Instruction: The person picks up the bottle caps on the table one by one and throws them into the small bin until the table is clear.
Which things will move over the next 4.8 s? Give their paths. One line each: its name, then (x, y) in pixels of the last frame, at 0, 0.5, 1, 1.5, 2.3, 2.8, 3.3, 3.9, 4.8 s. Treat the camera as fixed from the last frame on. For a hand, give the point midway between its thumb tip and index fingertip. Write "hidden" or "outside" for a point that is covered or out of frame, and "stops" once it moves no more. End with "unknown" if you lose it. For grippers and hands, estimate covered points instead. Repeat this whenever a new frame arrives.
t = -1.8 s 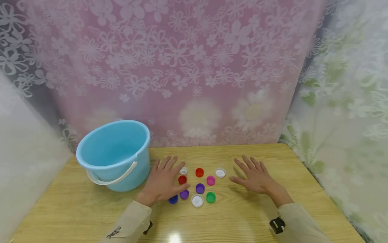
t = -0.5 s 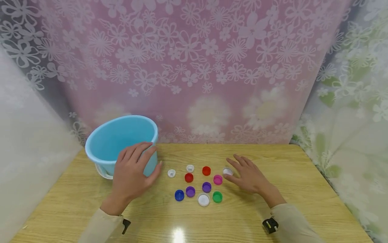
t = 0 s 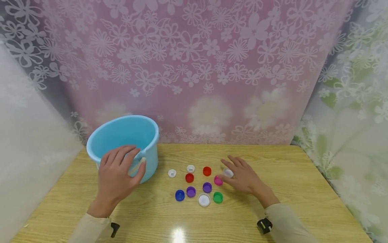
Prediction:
white bottle cap: (228, 173) (228, 173) (228, 173) (228, 173) (228, 173) (228, 173) (223, 163) (198, 135) (164, 128)
left hand: (146, 156) (133, 159) stops

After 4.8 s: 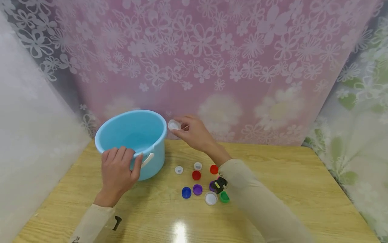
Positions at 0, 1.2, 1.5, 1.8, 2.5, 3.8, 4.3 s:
white bottle cap: (174, 126) (152, 132) (153, 133) (152, 132) hidden hidden hidden
right hand: (176, 126) (156, 131) (156, 131) (156, 131) (164, 131) (218, 168) (219, 169)

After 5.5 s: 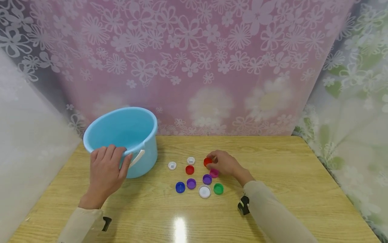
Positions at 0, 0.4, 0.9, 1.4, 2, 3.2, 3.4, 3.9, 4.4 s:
red bottle cap: (207, 162) (206, 153) (200, 137) (179, 124) (149, 123) (136, 130) (136, 130) (137, 141) hidden
right hand: (211, 162) (209, 153) (203, 137) (182, 125) (153, 124) (139, 130) (139, 130) (140, 130) (146, 130)

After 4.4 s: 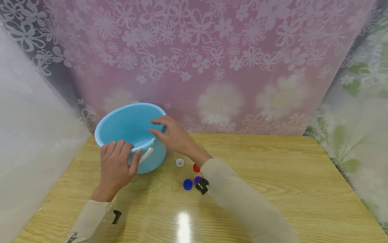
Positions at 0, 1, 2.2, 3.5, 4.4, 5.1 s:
pink bottle cap: (223, 171) (223, 171) (223, 172) (225, 172) (223, 159) (206, 129)
right hand: (156, 126) (221, 157) (226, 171) (227, 173) (225, 159) (210, 130)

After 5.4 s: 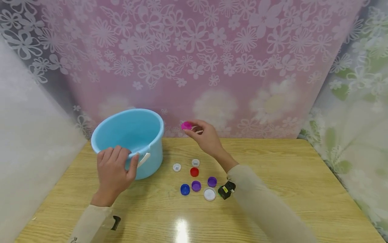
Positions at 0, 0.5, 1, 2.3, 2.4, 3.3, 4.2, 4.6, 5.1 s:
pink bottle cap: (186, 126) (159, 121) (149, 124) (151, 128) (151, 128) (151, 129) (144, 146) stops
right hand: (189, 127) (163, 121) (153, 125) (154, 128) (154, 128) (154, 129) (169, 131) (197, 149) (221, 170)

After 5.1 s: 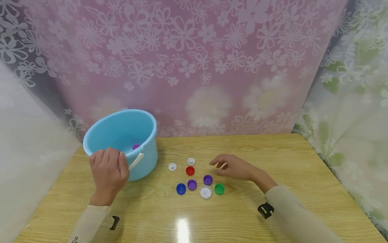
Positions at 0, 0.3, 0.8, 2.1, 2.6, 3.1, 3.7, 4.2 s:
green bottle cap: (219, 189) (219, 189) (219, 188) (220, 185) (219, 175) (213, 159) (198, 141) (178, 130)
right hand: (216, 168) (222, 179) (221, 188) (222, 185) (221, 174) (216, 159) (201, 141) (182, 130)

